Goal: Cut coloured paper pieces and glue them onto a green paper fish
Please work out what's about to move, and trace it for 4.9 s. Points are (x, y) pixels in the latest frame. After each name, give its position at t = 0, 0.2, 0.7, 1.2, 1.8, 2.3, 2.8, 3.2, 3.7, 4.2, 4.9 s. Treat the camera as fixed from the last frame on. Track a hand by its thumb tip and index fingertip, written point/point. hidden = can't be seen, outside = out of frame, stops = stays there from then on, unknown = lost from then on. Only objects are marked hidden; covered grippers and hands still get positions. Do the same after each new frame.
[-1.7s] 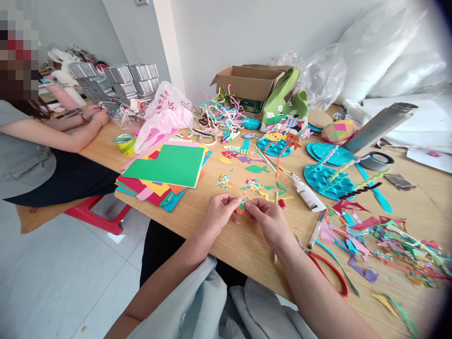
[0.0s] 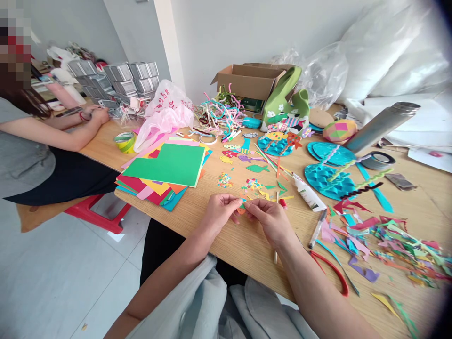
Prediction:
green and orange paper fish: (242, 206) (242, 205) (243, 206) (242, 206) (244, 200) (239, 209) (241, 214) (236, 211) stops
left hand: (244, 200)/(244, 206) (244, 200)/(243, 205) (246, 201)/(244, 207) (245, 200)/(243, 207) (246, 206)/(242, 210) (234, 205)/(232, 208) (229, 225)/(242, 215) (230, 227)/(238, 218) (228, 227)/(237, 219) (218, 213)/(219, 212) (219, 210)/(223, 218)
right hand: (243, 203)/(245, 210) (245, 201)/(245, 210) (244, 201)/(246, 210) (243, 202)/(245, 208) (250, 197)/(248, 201) (270, 188)/(267, 197) (295, 187)/(286, 200) (278, 193)/(276, 204) (263, 203)/(264, 206) (259, 209)/(258, 213) (275, 201)/(274, 210)

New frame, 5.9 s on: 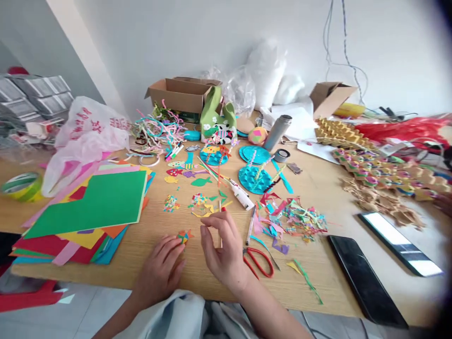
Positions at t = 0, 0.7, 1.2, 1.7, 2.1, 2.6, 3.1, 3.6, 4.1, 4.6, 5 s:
pale green paper scrap: hidden hidden hidden (316, 196) (268, 200) (194, 231) (181, 209) (182, 217) (188, 216) (186, 228) (187, 228)
left hand: (181, 258)/(186, 246) (177, 255)/(180, 240) (166, 248)/(168, 236) (168, 247)/(170, 235) (170, 243)/(172, 232) (191, 231)/(188, 238) (173, 214)/(172, 222) (180, 226)/(183, 228) (183, 262)/(187, 247) (179, 265)/(183, 250) (179, 265)/(183, 251)
right hand: (209, 230)/(204, 223) (330, 226)/(325, 225) (299, 208)/(298, 207) (311, 194)/(309, 196) (265, 207)/(266, 209) (184, 228)/(197, 239) (190, 207)/(199, 198) (182, 223)/(188, 227) (189, 224)/(194, 227) (191, 234)/(192, 241) (193, 234)/(196, 239)

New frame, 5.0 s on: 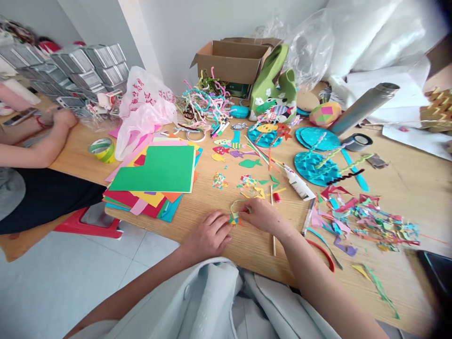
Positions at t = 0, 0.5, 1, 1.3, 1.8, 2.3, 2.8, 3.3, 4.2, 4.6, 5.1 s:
pale green paper scrap: (236, 207) (235, 208) (235, 208) (235, 208) (235, 208) (236, 208) (235, 208) (234, 210) (236, 207) (239, 206) (252, 203)
left hand: (230, 238)/(233, 227) (230, 239)/(233, 227) (232, 239)/(236, 222) (232, 239)/(235, 221) (231, 238)/(234, 222) (226, 234)/(233, 224) (226, 235)/(235, 220) (224, 234)/(234, 219) (226, 232)/(236, 220) (232, 217)/(231, 214) (240, 205)/(238, 206)
right hand: (243, 213)/(245, 219) (242, 213)/(245, 219) (242, 213)/(244, 218) (242, 213)/(245, 219) (242, 213)/(244, 219) (242, 214)/(243, 219) (242, 214)/(244, 220) (236, 202)/(244, 217) (242, 214)/(242, 218) (240, 213)/(243, 215) (308, 210)/(300, 214)

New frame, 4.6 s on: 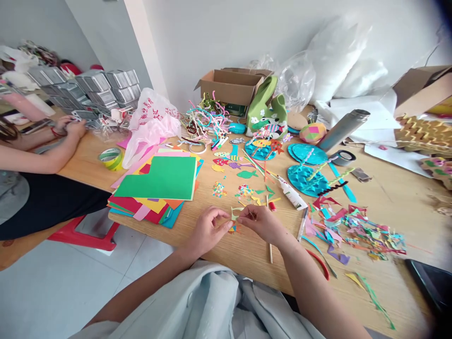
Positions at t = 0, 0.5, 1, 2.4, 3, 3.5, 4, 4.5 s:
pale green paper scrap: (237, 213) (252, 208) (274, 204) (289, 209) (294, 214) (298, 218) (298, 223) (296, 227)
red-handled scissors: (317, 261) (317, 261) (307, 260) (294, 264) (288, 249) (289, 252) (293, 256) (295, 259)
left hand: (231, 223)/(230, 220) (238, 211)/(236, 213) (253, 207)/(251, 208) (271, 212)/(268, 214) (276, 216)/(272, 218) (278, 218)/(275, 219) (281, 222)/(279, 225) (282, 226)/(280, 229)
right hand: (238, 219)/(241, 222) (298, 215)/(293, 220) (309, 242)/(306, 237) (279, 263)/(284, 263) (272, 242)/(277, 251) (271, 245)/(278, 251) (273, 249)/(280, 255) (275, 253)/(283, 262)

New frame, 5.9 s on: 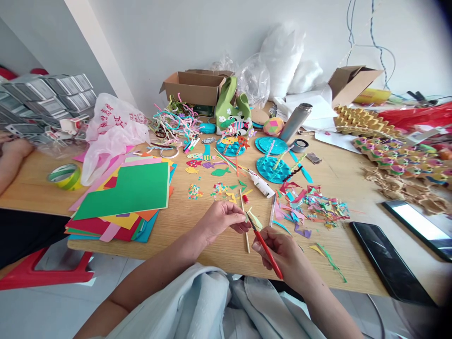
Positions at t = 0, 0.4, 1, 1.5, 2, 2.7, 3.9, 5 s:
green and orange paper fish: hidden hidden hidden (208, 228) (210, 227) (219, 195) (219, 186) (219, 186)
red-handled scissors: (265, 246) (274, 241) (277, 240) stops
small pale green paper snippet: (245, 215) (245, 215) (239, 219) (220, 217) (219, 218) (221, 189) (221, 183) (222, 184)
left hand: (250, 218)/(248, 221) (248, 216)/(248, 220) (242, 220)/(239, 224) (207, 223)/(206, 219) (207, 229)/(205, 225) (219, 194)/(218, 193) (221, 186)/(221, 190) (221, 188)/(221, 192)
right hand: (247, 245)/(259, 252) (265, 240)/(274, 244) (243, 225)/(242, 229) (222, 220)/(224, 226) (221, 220)/(222, 226) (221, 191)/(224, 197) (222, 187)/(224, 193) (223, 187)/(225, 192)

